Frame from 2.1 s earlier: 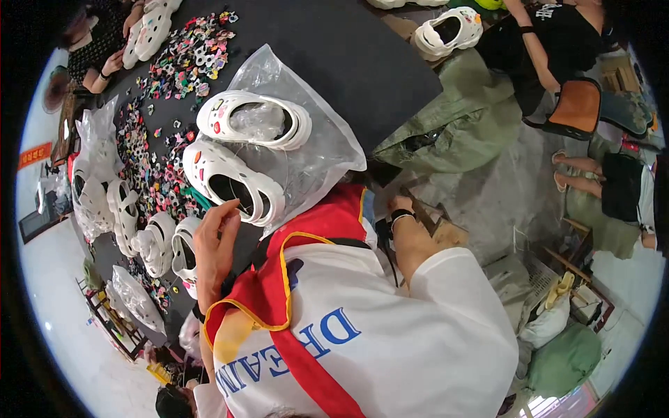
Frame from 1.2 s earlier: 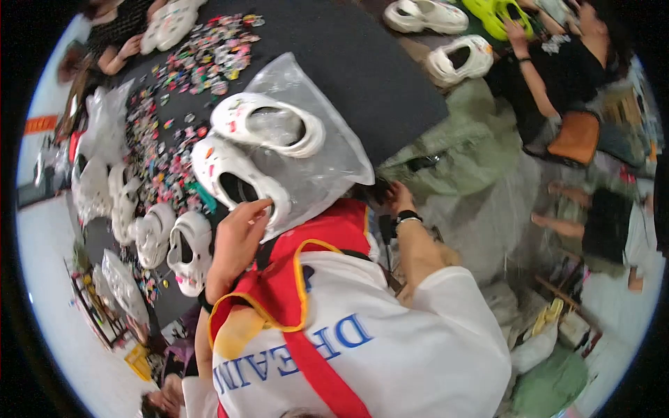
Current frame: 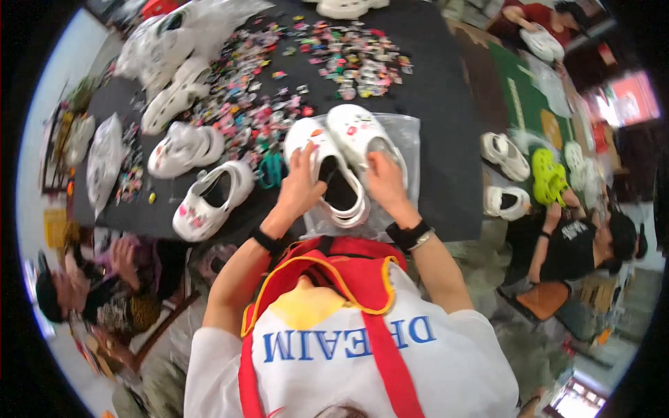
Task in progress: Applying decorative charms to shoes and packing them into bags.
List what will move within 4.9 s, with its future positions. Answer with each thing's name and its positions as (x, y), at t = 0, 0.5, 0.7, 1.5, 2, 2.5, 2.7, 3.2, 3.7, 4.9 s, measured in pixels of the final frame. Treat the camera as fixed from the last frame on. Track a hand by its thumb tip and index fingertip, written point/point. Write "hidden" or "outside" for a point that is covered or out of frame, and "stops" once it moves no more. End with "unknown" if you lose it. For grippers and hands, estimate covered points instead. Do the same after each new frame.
white clog with orange and pink charms: (325, 170) (325, 170) (329, 157) (494, 68) (477, 79) stops
white clog with charms and plastic stuffing: (366, 144) (363, 141) (370, 130) (484, 82) (492, 115) (487, 112) stops
white clog with pink heart and strawberry charms: (213, 200) (213, 200) (213, 200) (213, 200) (213, 200) (208, 205) (208, 207) (200, 200) (197, 191) (312, 161)
white clog with strawberry charms and paper stuffing: (185, 149) (185, 149) (185, 149) (185, 149) (185, 149) (185, 149) (185, 149) (185, 149) (184, 155) (365, 139)
left hand: (319, 185)/(306, 146) (310, 185)/(304, 151) (283, 176)/(275, 155) (323, 217)/(322, 202) (332, 208)/(329, 193) (210, 209)/(191, 209) (205, 204)/(178, 203) (187, 193)/(185, 177) (186, 172)/(186, 157) (338, 156)/(347, 153)
right hand: (367, 168)/(369, 157) (360, 179)/(359, 158) (366, 148)/(364, 129) (499, 91)/(497, 89) (484, 120)/(486, 116) (427, 138)/(425, 133) (396, 161)/(393, 155) (387, 176)/(383, 171) (390, 176)/(387, 174) (410, 156)/(403, 144)

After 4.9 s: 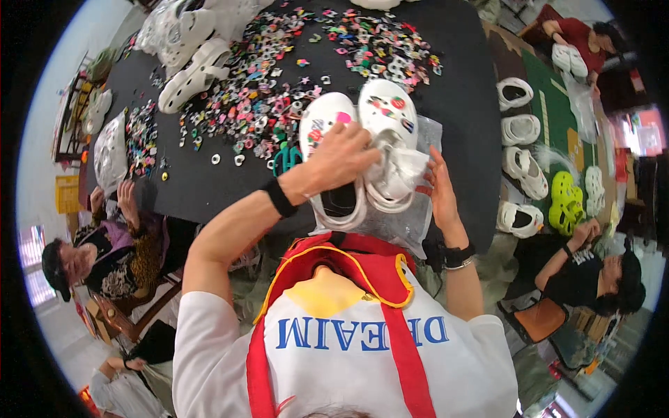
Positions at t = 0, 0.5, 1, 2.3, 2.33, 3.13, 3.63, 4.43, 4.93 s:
white clog with pink heart and strawberry charms: (332, 159) (360, 171) (359, 172) (357, 167) stops
white clog with strawberry charms and paper stuffing: (390, 143) (408, 159) (403, 159) (406, 152) stops
left hand: (359, 159)/(369, 156) (320, 170)/(326, 161) (339, 174)/(344, 163) (348, 168)/(347, 153) (348, 169)/(347, 153) (311, 161)/(313, 156) (309, 169)/(318, 160) (338, 154)/(335, 152) (340, 157)/(335, 153)
right hand: (434, 168)/(428, 153) (420, 191)/(424, 175) (408, 193)/(406, 180) (355, 174)/(355, 172) (354, 175)/(356, 173) (348, 173)/(342, 174) (359, 158)/(349, 150) (347, 165)/(346, 155) (348, 169)/(344, 156)

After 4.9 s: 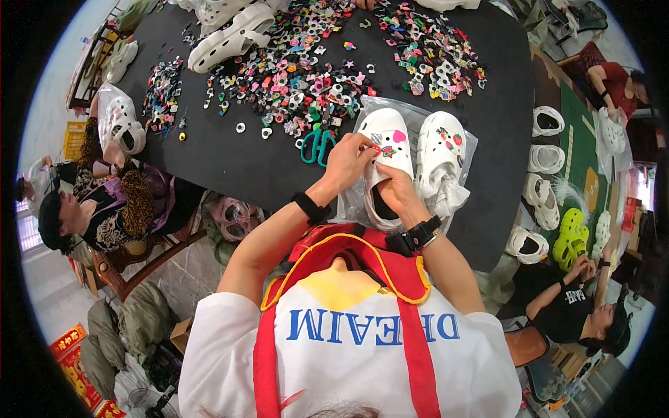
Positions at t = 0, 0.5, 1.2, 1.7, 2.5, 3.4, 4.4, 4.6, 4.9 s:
white clog with pink heart and strawberry charms: (386, 163) (387, 164) (391, 144) (392, 121) (376, 151) (367, 145) (385, 151) (388, 169) (383, 167)
left hand: (373, 151)/(368, 146) (369, 140)/(377, 129) (381, 144)/(383, 141) (385, 137)/(382, 130) (329, 88)/(322, 76) (357, 149)/(366, 142) (365, 170)/(377, 164) (372, 204)/(387, 202) (373, 200)/(396, 184)
right hand: (379, 164)/(376, 150) (381, 162)/(378, 149) (404, 146)/(385, 139) unknown

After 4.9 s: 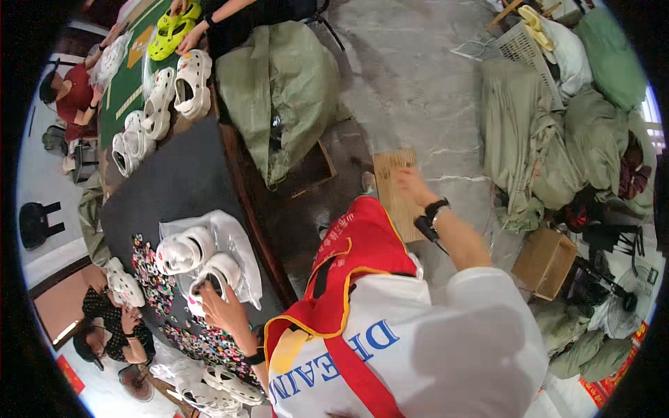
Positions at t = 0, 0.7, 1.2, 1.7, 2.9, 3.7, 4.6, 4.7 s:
wooden bench: (398, 193) (399, 205) (404, 178) (391, 208) (326, 237) (314, 272) stops
left hand: (226, 289)/(205, 283) (288, 228)/(281, 223) (327, 265)/(319, 257) (366, 298)/(359, 295) (400, 306)/(396, 307) (396, 298)/(389, 298) (367, 323)/(362, 322) (366, 323)/(361, 322)
right hand: (398, 174)/(394, 172) (415, 185)/(416, 193) (401, 157)/(412, 152) (371, 192)/(381, 176) (295, 221)/(295, 212) (270, 238)/(257, 227) (252, 231)/(257, 225) (252, 231)/(256, 225)

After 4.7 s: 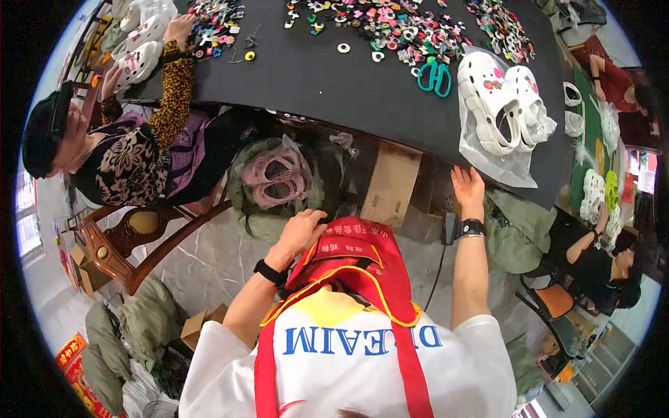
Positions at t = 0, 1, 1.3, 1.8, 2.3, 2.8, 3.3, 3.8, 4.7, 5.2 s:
left hand: (325, 227)/(323, 216) (308, 227)/(306, 222) (302, 230)/(301, 225) (296, 234)/(295, 228) (295, 244)/(294, 238) (301, 234)/(300, 227) (304, 237)/(302, 230) (336, 216)/(335, 214) (427, 241)/(429, 232) (447, 209)/(447, 203)
right hand: (472, 168)/(466, 166) (491, 163)/(481, 163) (493, 160)/(481, 158) (490, 160)/(479, 159) (490, 163)/(477, 163) (482, 161)/(471, 163) (470, 169)/(465, 168) (483, 211)/(476, 200) (479, 304)/(477, 298) (476, 290)/(475, 286)

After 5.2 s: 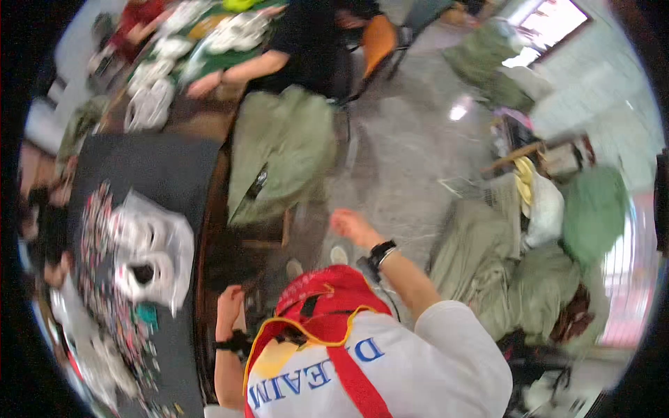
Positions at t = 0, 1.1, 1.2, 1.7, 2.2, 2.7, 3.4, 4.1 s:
green woven sack filled with bagged shoes: (481, 54) (481, 54) (481, 54) (481, 54) (481, 54) (491, 56) (483, 53) (485, 78)
left hand: (242, 290)/(240, 285) (392, 125)/(390, 125) (401, 100)/(400, 100) (471, 48)/(468, 49) (504, 49)/(503, 47) (513, 58)/(516, 56) (499, 54)/(497, 53) (493, 79)/(492, 79)
right hand: (341, 217)/(338, 216) (468, 175)/(463, 175) (469, 178)/(465, 177) (466, 200)/(465, 201) (515, 146)/(513, 148) (498, 134)/(494, 137) (498, 109)/(492, 115) (449, 103)/(444, 107)

